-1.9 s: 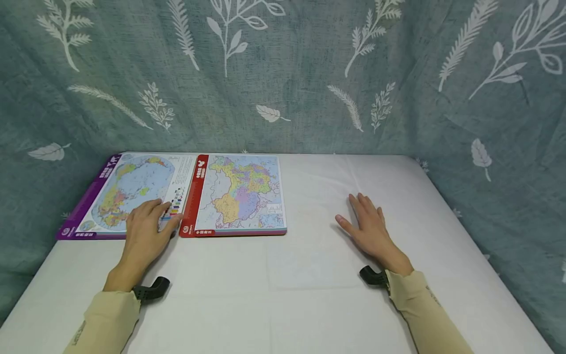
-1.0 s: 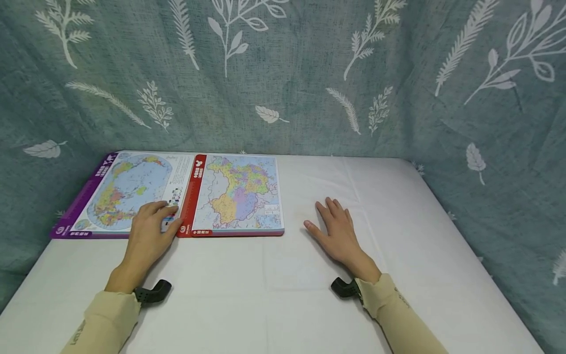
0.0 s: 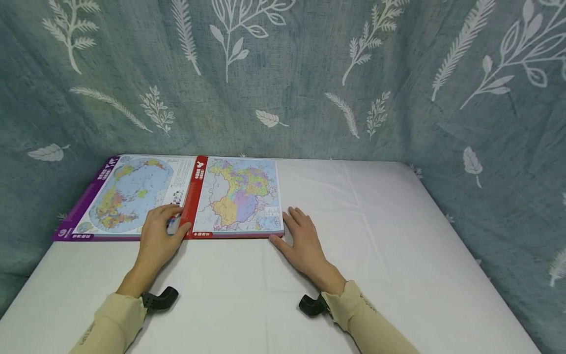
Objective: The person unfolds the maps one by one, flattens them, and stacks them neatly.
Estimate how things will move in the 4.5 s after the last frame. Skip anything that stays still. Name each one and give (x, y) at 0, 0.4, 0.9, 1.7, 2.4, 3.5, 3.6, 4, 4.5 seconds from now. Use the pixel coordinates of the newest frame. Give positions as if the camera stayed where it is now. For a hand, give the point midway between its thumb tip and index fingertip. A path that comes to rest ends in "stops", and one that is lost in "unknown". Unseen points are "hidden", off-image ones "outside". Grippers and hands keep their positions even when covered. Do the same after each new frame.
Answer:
red-edged folding map of China: (234, 196) (235, 195) (236, 195) (242, 191) (247, 192) (257, 188) (259, 189) (264, 189) (271, 186)
right hand: (284, 224) (285, 222) (285, 228) (294, 226) (302, 224) (319, 222) (322, 222) (330, 222) (341, 221)

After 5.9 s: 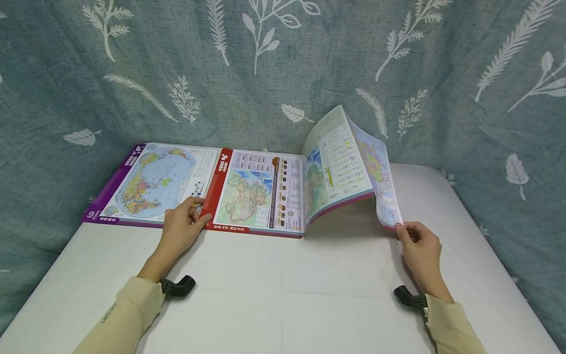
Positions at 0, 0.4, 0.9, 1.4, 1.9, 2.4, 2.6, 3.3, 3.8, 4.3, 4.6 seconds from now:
red-edged folding map of China: (315, 182) (324, 184) (334, 184) (339, 186) (343, 190) (342, 196) stops
left hand: (217, 207) (218, 207) (217, 207) (217, 207) (217, 207) (217, 208) (217, 207) (219, 210) (215, 207) (206, 205) (194, 202)
right hand: (401, 223) (417, 224) (434, 227) (456, 229) (469, 230) (480, 238) (478, 238) (464, 235) (434, 221) (397, 214) (390, 212)

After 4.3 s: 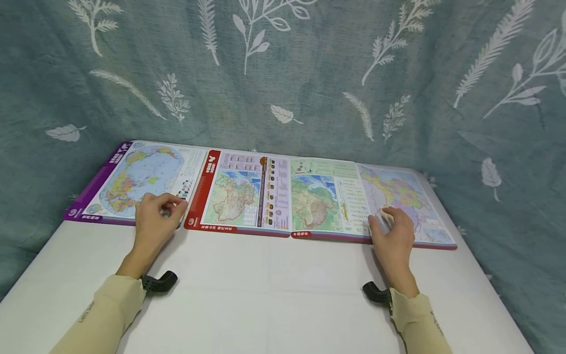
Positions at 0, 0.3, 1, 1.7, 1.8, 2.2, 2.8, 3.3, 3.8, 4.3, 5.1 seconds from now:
purple-edged folding world map: (142, 181) (142, 181) (142, 181) (142, 181) (142, 181) (142, 181) (147, 187) (149, 185) (147, 187) (149, 188) (174, 190)
left hand: (194, 204) (182, 201) (144, 194) (108, 192) (105, 193) (104, 195) (100, 201) (103, 200) (98, 202) (102, 201) (128, 202)
right hand: (381, 214) (374, 212) (338, 206) (284, 207) (275, 208) (239, 212) (206, 220) (192, 219) (195, 218) (199, 215) (221, 218)

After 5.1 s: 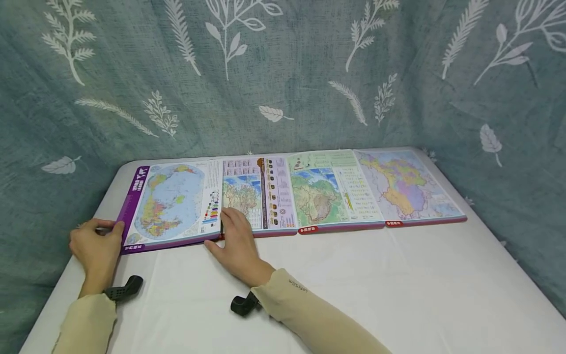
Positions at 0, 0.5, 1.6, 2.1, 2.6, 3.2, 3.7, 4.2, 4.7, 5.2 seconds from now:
purple-edged folding world map: (172, 204) (187, 203) (214, 201) (228, 198) (236, 197) (244, 196) stops
left hand: (130, 221) (142, 221) (172, 220) (191, 221) (201, 222) (210, 222) stops
right hand: (222, 224) (234, 224) (262, 221) (277, 220) (284, 220) (292, 220) (297, 219) (296, 217) (298, 216) (300, 211)

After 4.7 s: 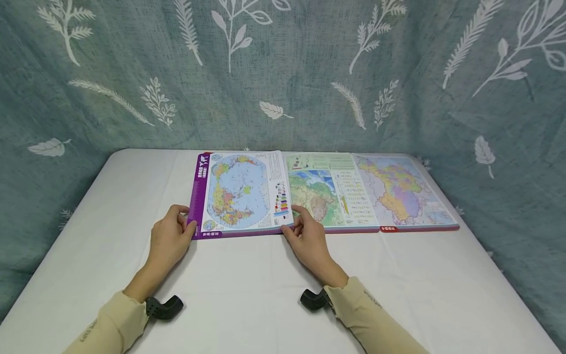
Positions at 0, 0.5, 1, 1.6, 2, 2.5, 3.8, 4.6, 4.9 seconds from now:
purple-edged folding world map: (240, 193) (241, 191) (252, 184) (264, 181) (269, 181) (276, 180) (300, 175) (315, 176) (318, 177)
right hand: (294, 215) (296, 210) (309, 201) (327, 196) (331, 197) (339, 199) (373, 202) (407, 205) (412, 206)

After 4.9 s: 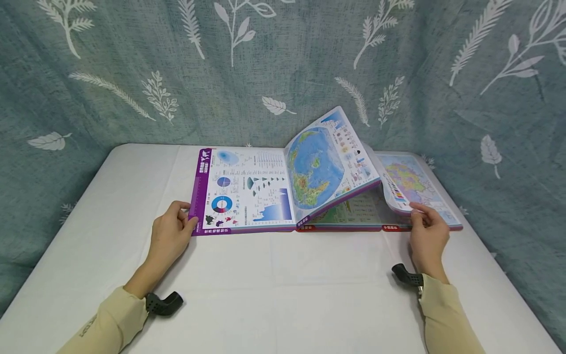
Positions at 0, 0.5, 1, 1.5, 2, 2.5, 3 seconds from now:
purple-edged folding world map: (321, 174) (325, 174) (329, 176) (330, 182) (329, 183) (327, 187) hidden
right hand: (416, 205) (430, 207) (439, 207) (448, 211) (448, 214) (454, 217) unknown

